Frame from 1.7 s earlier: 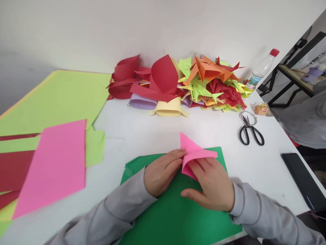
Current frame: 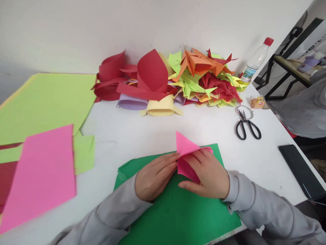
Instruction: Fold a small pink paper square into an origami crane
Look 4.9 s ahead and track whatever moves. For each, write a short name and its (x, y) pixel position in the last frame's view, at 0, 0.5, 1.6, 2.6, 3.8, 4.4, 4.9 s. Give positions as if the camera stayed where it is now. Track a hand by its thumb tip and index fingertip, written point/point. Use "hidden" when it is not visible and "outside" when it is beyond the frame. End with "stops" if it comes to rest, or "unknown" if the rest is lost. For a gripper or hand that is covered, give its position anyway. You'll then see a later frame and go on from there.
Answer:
left hand: (172, 169)/(186, 162) (175, 170)/(183, 155) (175, 177)/(183, 169) (177, 176)/(185, 166) (180, 179)/(186, 162) (177, 183)/(179, 164) (179, 187)/(180, 160)
right hand: (176, 186)/(180, 161) (179, 184)/(186, 145) (179, 188)/(183, 162) (179, 192)/(181, 161) (182, 186)/(184, 166) (178, 187)/(180, 163) (173, 205)/(176, 162)

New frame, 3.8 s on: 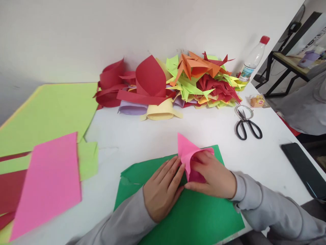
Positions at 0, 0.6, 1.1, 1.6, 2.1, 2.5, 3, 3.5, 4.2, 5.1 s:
folded pink origami paper: (192, 156) (189, 157) (188, 157) (190, 156) (190, 154) (192, 156) (192, 155) (191, 156) (186, 160) (185, 162)
left hand: (182, 182)/(186, 165) (178, 186)/(179, 167) (180, 190)/(180, 163) (184, 190)/(182, 162) (187, 182)/(184, 158) (182, 182)/(186, 160) (185, 182)/(184, 158) (182, 181)/(182, 162) (173, 165)/(173, 156) (169, 162)/(168, 162)
right hand: (183, 189)/(184, 169) (178, 190)/(180, 166) (174, 209)/(177, 164) (175, 199)/(179, 166) (183, 174)/(186, 169) (191, 166)/(187, 163) (189, 171)/(185, 165) (190, 172)/(188, 168) (185, 177)/(176, 164) (181, 177)/(171, 164)

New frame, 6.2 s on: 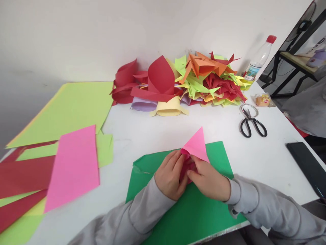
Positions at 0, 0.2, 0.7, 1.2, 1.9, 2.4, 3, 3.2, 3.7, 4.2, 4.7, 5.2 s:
left hand: (187, 170)/(189, 154) (188, 170)/(191, 152) (192, 170)/(193, 152) (188, 175)/(199, 166) (187, 188)/(197, 180) (189, 149)/(196, 147) (189, 152)/(190, 148) (188, 150)/(190, 149) (187, 147)/(188, 152) (189, 148)/(190, 152) (191, 148)/(191, 152) (193, 150)/(194, 153)
right hand: (187, 170)/(178, 155) (190, 175)/(183, 161) (196, 175)/(188, 167) (205, 167)/(196, 163) (199, 170)/(194, 168) (195, 171)/(195, 169) (199, 167)/(198, 166) (198, 168)/(193, 161) (199, 168)/(191, 157) stops

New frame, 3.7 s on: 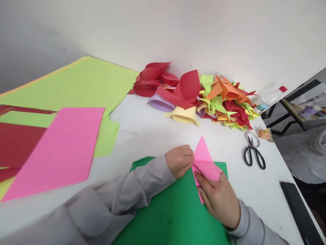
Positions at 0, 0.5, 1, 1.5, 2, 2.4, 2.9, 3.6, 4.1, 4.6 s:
folded pink origami paper: (205, 165) (205, 166) (207, 167) (207, 167) (207, 166) (208, 167) (208, 164) (210, 162) stops
left hand: (195, 161)/(193, 166) (198, 163)/(197, 167) (201, 164)/(199, 168) (203, 166)/(203, 170) (204, 168)/(205, 171) (207, 171)/(207, 174) (209, 170)/(210, 174) (212, 170)/(214, 175) (220, 174)/(225, 181) (224, 172)/(228, 183)
right hand: (201, 187)/(194, 172) (201, 186)/(194, 171) (201, 186)/(193, 171) (200, 186)/(193, 172) (199, 186)/(192, 175) (199, 186)/(193, 177) (199, 185)/(193, 176) (199, 185)/(195, 183) (200, 186)/(197, 185) (199, 186)/(195, 183)

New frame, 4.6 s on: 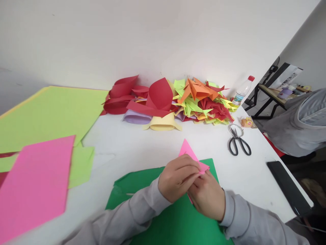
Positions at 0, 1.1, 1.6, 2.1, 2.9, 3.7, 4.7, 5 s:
folded pink origami paper: (193, 159) (192, 159) (192, 160) (192, 160) (189, 167) (191, 163) (190, 165) (190, 160)
left hand: (200, 168)/(204, 178) (204, 171)/(203, 178) (206, 174)/(202, 181) (205, 174)/(199, 182) (174, 170)/(173, 170) (191, 167)/(182, 173) (184, 157)/(182, 160) (181, 156)/(173, 167)

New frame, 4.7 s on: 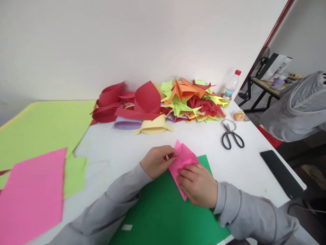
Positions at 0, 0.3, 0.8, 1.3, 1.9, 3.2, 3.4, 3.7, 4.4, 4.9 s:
folded pink origami paper: (182, 163) (182, 159) (188, 159) (185, 160) (185, 159) (184, 159) (184, 159) (185, 159) (184, 157) (181, 157)
left hand: (176, 156)/(174, 160) (174, 156)/(166, 167) (184, 176)/(188, 175) (184, 169)/(190, 163) (184, 168)/(191, 160) (177, 172)/(187, 164) (183, 170)/(191, 162) (185, 170)/(192, 160) (186, 170)/(191, 162) (186, 168)/(188, 171)
right hand: (178, 187)/(176, 180) (176, 193)/(179, 190) (177, 199)/(184, 198) (199, 155)/(196, 152) (198, 156)/(192, 151) (197, 158)/(192, 153) (195, 156)/(192, 156) (196, 154)/(191, 155) (193, 159)/(189, 156) (189, 165)/(185, 158)

